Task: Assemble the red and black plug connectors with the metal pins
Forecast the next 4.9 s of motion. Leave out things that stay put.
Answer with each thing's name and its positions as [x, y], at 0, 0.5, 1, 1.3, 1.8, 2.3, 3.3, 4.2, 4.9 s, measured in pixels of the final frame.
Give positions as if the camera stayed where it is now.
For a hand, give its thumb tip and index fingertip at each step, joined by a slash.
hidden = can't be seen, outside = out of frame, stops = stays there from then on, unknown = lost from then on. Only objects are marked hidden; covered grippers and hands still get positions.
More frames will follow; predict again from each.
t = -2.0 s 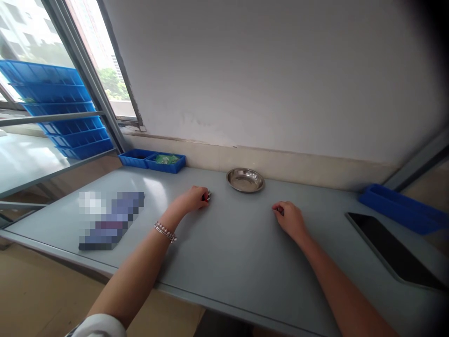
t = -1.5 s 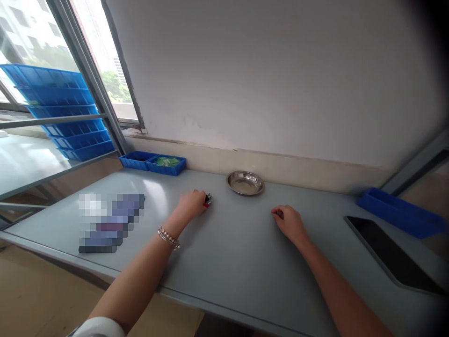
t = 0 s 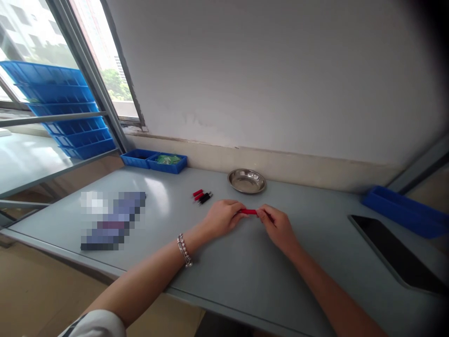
red plug connector: [249, 213] [249, 212] [248, 212] [249, 211] [242, 200] [203, 181] [198, 191] hidden hidden
left hand: [247, 214]/[246, 212] [248, 214]/[245, 215] [247, 215]/[245, 214] [247, 215]/[245, 214] [240, 203]/[238, 202] [201, 182]/[201, 183] [196, 190]/[195, 189] [209, 205]/[208, 200] [204, 202]/[203, 199]
right hand: [258, 209]/[260, 221] [257, 211]/[255, 214] [254, 214]/[258, 216] [257, 210]/[261, 224] [269, 204]/[271, 214] [279, 200]/[277, 197] [274, 206]/[272, 206] [276, 209]/[275, 210] [278, 210]/[277, 210]

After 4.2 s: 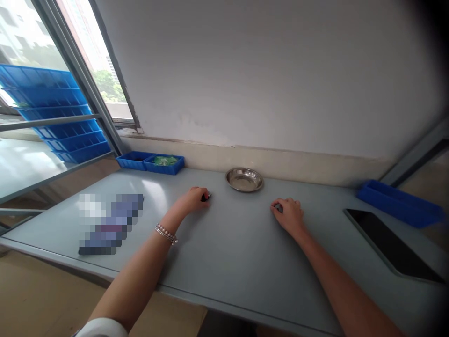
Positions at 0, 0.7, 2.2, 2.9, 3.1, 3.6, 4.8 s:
black plug connector: [206, 198] [205, 197] [249, 207] stops
left hand: [207, 205]/[206, 200] [202, 203]/[201, 199] [244, 212]/[247, 209] [242, 209]/[241, 211] [242, 209]/[241, 209] [242, 209]/[240, 213] [243, 211]/[240, 218]
right hand: [274, 206]/[272, 207] [276, 207]/[275, 207] [258, 205]/[260, 216] [258, 208]/[258, 213] [256, 207]/[258, 213] [255, 210]/[258, 209] [255, 207]/[258, 212]

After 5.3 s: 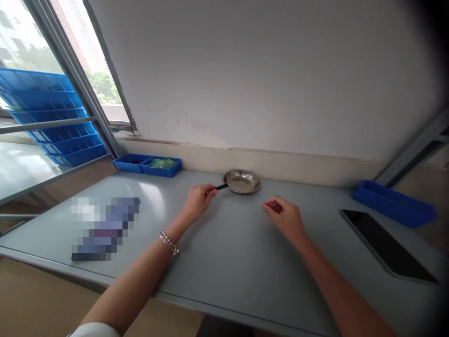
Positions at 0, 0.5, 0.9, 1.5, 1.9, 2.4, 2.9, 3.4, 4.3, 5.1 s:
black plug connector: [220, 187] [204, 179] [198, 182] [191, 186] [191, 191] hidden hidden hidden [190, 193] [190, 193]
black plug connector: [199, 200] [199, 200] [199, 200] [199, 200] [199, 200] [199, 200] [203, 197] [212, 203] [237, 219] [245, 212]
left hand: [217, 191]/[217, 192] [198, 183]/[200, 180] [193, 184]/[194, 184] [187, 189]/[187, 188] [187, 194]/[187, 194] [198, 194]/[197, 191] [204, 200]/[202, 197] [208, 198]/[207, 198] [248, 222]/[247, 217] [240, 212]/[240, 217]
right hand: [263, 204]/[266, 208] [269, 203]/[270, 201] [267, 207]/[267, 208] [269, 209]/[269, 210] [270, 209]/[270, 210] [270, 209]/[270, 210] [270, 209]/[269, 210] [271, 209]/[269, 211] [245, 214]/[250, 227] [249, 213]/[254, 213]

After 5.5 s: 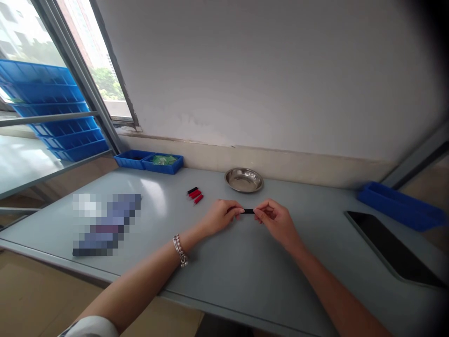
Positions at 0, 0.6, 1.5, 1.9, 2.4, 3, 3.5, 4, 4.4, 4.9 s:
black plug connector: [248, 212] [248, 211] [246, 212] [247, 213] [235, 197] [227, 185] [230, 188] [230, 188] [230, 189] [219, 185]
left hand: [244, 210]/[242, 218] [244, 211]/[243, 218] [244, 211]/[240, 220] [244, 213]/[242, 220] [233, 196]/[230, 207] [226, 187]/[223, 190] [227, 192]/[226, 192] [228, 192]/[226, 192] [227, 191]/[226, 192] [216, 187]/[215, 187]
right hand: [254, 209]/[257, 214] [254, 210]/[257, 214] [253, 213]/[255, 212] [252, 209]/[255, 215] [262, 206]/[264, 208] [265, 202]/[263, 202] [267, 207]/[267, 207] [270, 206]/[269, 206] [271, 207]/[271, 208] [274, 203]/[277, 203]

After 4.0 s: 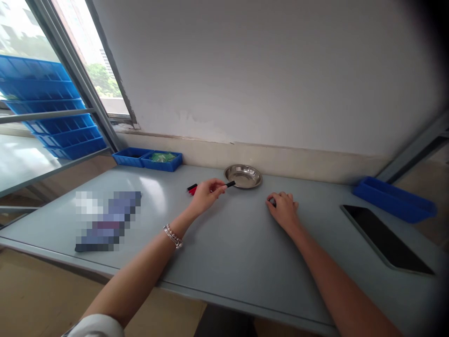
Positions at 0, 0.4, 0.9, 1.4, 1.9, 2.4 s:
black plug connector: [229, 184] [230, 185] [219, 181] [196, 175] [189, 184] hidden
left hand: [227, 187]/[225, 188] [227, 187]/[226, 188] [216, 183]/[215, 183] [193, 177]/[193, 177] [186, 184]/[186, 185] [203, 195]/[195, 182]
right hand: [268, 201]/[268, 202] [269, 202]/[269, 203] [273, 199]/[275, 199] [275, 201]/[275, 202] [275, 201]/[275, 203] [279, 198]/[280, 201]

